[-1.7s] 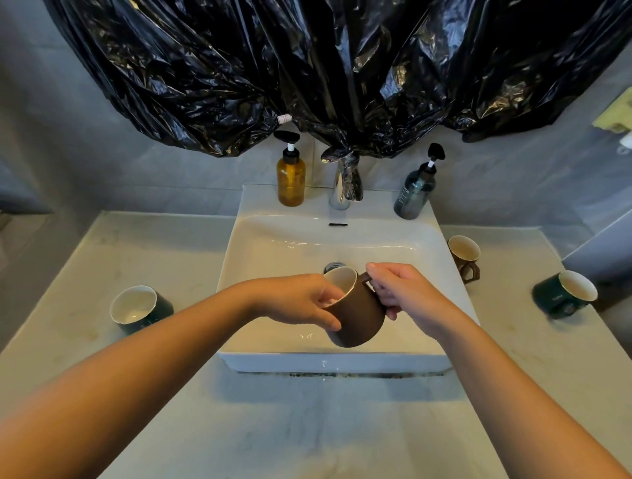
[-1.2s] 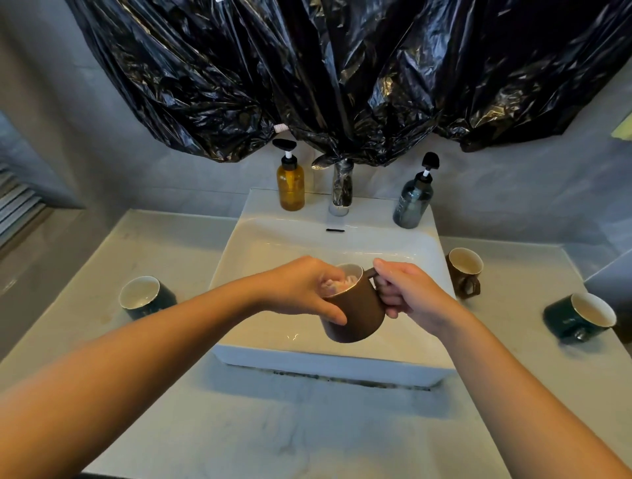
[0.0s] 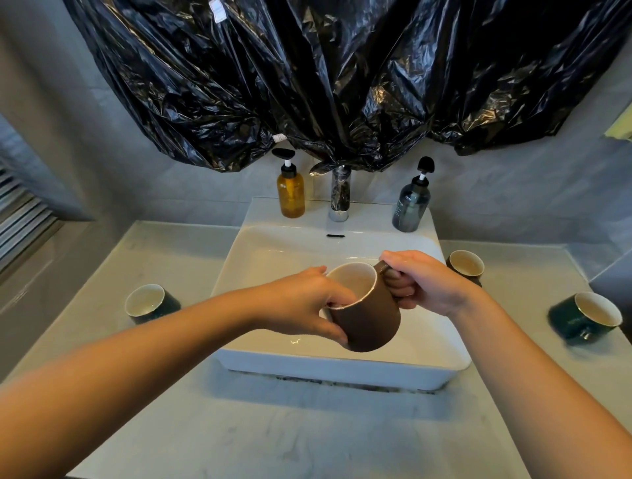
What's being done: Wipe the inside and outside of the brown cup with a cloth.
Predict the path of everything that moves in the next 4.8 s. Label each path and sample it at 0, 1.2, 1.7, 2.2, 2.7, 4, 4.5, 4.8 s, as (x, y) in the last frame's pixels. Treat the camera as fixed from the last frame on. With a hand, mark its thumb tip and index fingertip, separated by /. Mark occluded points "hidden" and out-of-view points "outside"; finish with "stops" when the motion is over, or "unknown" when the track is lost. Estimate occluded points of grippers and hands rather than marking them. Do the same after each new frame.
brown mug with white interior: (364, 307) (350, 302) (350, 303) (346, 301) (346, 302) (347, 283) (348, 294) (355, 294)
small pink cloth: (338, 304) hidden hidden hidden hidden hidden hidden (360, 301)
left hand: (351, 335)/(356, 321) (338, 320)/(356, 311) (340, 330)/(355, 315) (343, 334)/(353, 318) (324, 329)/(351, 311) (328, 311)/(348, 300) (320, 319)/(354, 307) (333, 317)/(350, 312)
right hand: (380, 254)/(402, 280) (352, 277)/(360, 266) (350, 284)/(353, 275) (353, 288)/(354, 277) (349, 286)/(355, 269) (352, 264)/(354, 249) (349, 271)/(345, 259) (357, 266)/(350, 265)

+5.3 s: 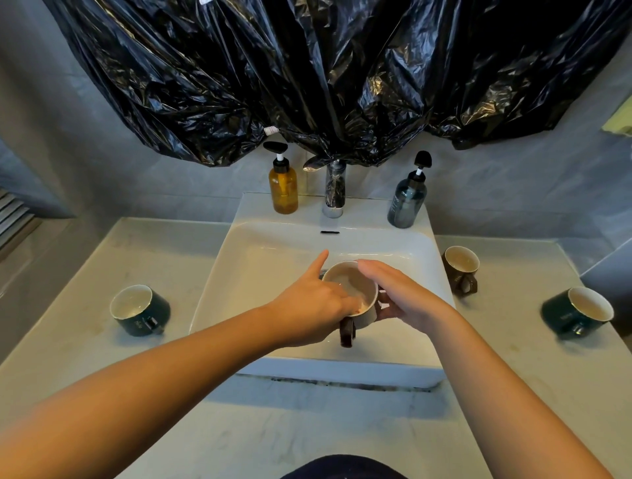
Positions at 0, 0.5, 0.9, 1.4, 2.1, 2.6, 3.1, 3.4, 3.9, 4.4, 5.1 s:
brown mug with white interior: (352, 293) (315, 314) (328, 317) (336, 309) (343, 318) (354, 323) (357, 330) (355, 304) (358, 316) (354, 308) (349, 291)
small pink cloth: (355, 301) (349, 291) (344, 282) (337, 272) (344, 290) (349, 291) (356, 312) (361, 319) (347, 299) (340, 294) (328, 294)
left hand: (336, 315)/(358, 308) (339, 308)/(329, 305) (336, 291)/(326, 303) (324, 289)/(328, 276) (332, 306)/(341, 278) (346, 318)/(352, 285) (345, 326)/(364, 291) (351, 337)/(367, 310) (346, 306)/(352, 279) (339, 303)/(348, 272) (331, 300)/(338, 286)
right hand: (355, 261)/(349, 264) (342, 296)/(337, 307) (344, 294)/(342, 312) (354, 284)/(348, 301) (355, 288)/(348, 306) (363, 290)/(356, 308) (364, 290)/(356, 307) (376, 284)/(365, 297) (371, 288)/(364, 304) (369, 282)/(360, 298) (362, 276)/(358, 291)

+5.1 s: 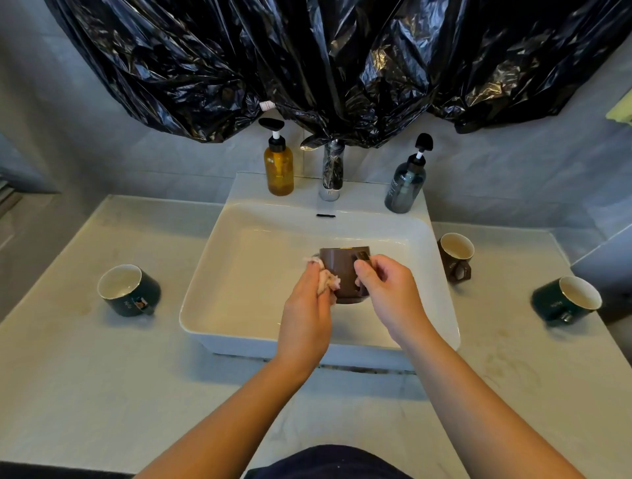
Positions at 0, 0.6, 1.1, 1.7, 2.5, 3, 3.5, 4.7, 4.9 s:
brown mug with white interior: (346, 275) (345, 277) (336, 269) (338, 269) (336, 273) (329, 283) (328, 295) (326, 271) (321, 270)
small pink cloth: (324, 277) (322, 262) (313, 295) (300, 271) (304, 266) (297, 274) (295, 279) (287, 270) (287, 263)
left hand: (327, 283)/(334, 269) (319, 262)/(330, 256) (312, 250)/(338, 263) (331, 270)/(314, 259) (332, 286)/(313, 246) (316, 284)/(312, 251) (322, 313)/(314, 257) (304, 271)/(296, 249) (298, 270)/(295, 246)
right hand: (359, 260)/(355, 274) (356, 269)/(351, 279) (353, 278)/(352, 285) (349, 271)/(336, 273) (348, 282)/(340, 267) (339, 289)/(335, 265) (342, 299)/(336, 269) (336, 279)/(331, 260) (332, 280)/(330, 258)

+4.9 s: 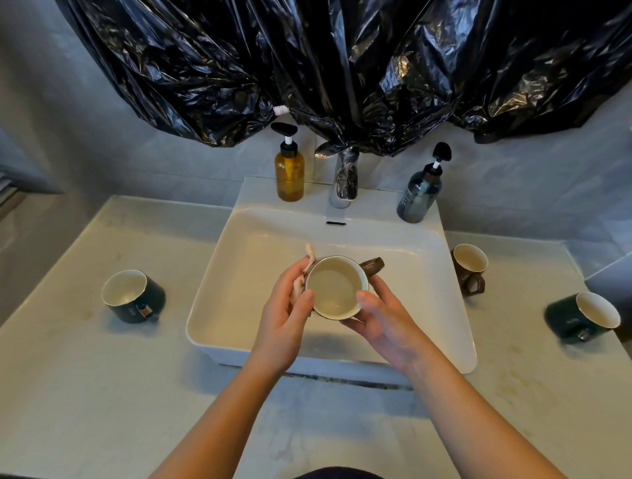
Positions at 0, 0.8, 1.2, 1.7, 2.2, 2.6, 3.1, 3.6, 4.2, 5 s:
brown mug with white interior: (337, 286) (342, 308) (338, 320) (341, 302) (346, 293) (352, 294) (354, 296) (353, 303) (350, 306) (340, 308)
small pink cloth: (301, 278) (311, 293) (316, 289) (303, 287) (307, 288) (318, 280) (324, 279) (328, 276) (328, 278) (344, 268)
left hand: (314, 287)/(309, 259) (322, 313)/(324, 267) (317, 304)/(331, 275) (322, 297)/(328, 273) (330, 298)/(324, 259) (340, 299)/(338, 254) (342, 297)/(343, 255) (336, 285)/(347, 259) (339, 291)/(351, 269) (337, 267)/(347, 254)
right hand: (350, 299)/(344, 272) (356, 319)/(346, 283) (354, 329)/(342, 291) (358, 302)/(349, 275) (355, 312)/(353, 274) (359, 310)/(349, 274) (363, 310)/(356, 270) (364, 315)/(356, 271) (364, 310)/(364, 271) (356, 311)/(355, 276)

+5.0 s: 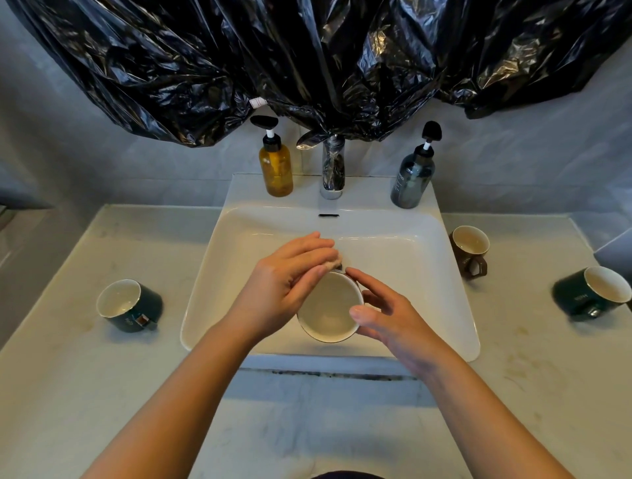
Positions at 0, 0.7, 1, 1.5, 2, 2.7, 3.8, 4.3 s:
brown mug with white interior: (330, 306) (348, 282) (334, 289) (331, 294) (333, 287) (329, 297) (321, 307) (339, 286)
small pink cloth: (331, 265) (308, 310) (293, 289) (300, 291) (329, 254) (297, 309) (309, 265) (335, 258)
left hand: (323, 264)/(334, 250) (317, 264)/(340, 280) (333, 296)/(319, 272) (335, 332)/(324, 257) (318, 270)/(328, 241) (316, 237)/(323, 266) (316, 250)/(325, 267) (327, 248)/(338, 248)
right hand: (346, 308)/(345, 271) (360, 292)/(352, 265) (351, 288)/(348, 268) (357, 264)/(347, 276) (351, 269)/(341, 287) (347, 286)/(335, 301) (357, 298)/(347, 310) (349, 287)/(340, 297)

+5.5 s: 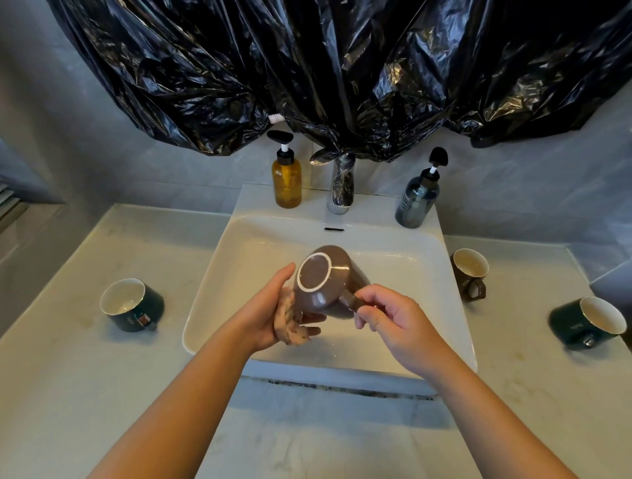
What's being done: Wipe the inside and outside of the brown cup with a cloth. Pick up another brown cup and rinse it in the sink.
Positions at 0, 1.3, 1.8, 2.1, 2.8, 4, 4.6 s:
brown mug with white interior: (330, 281) (303, 265) (174, 257) (161, 263) (172, 281) (177, 288) (177, 288)
small pink cloth: (287, 320) (264, 263) (104, 343) (95, 365) (123, 364) (97, 374) (97, 374)
left hand: (294, 268)/(322, 293) (271, 265)/(278, 257) (96, 340)/(100, 364) (71, 373)/(78, 364) (91, 369)/(97, 341) (172, 339)/(194, 337) (284, 345)/(277, 365)
right hand: (359, 307)/(349, 317) (332, 275)/(324, 300) (195, 278)/(182, 306) (160, 284)/(142, 300) (173, 302)/(158, 313) (270, 330)/(264, 323) (495, 356)/(491, 340)

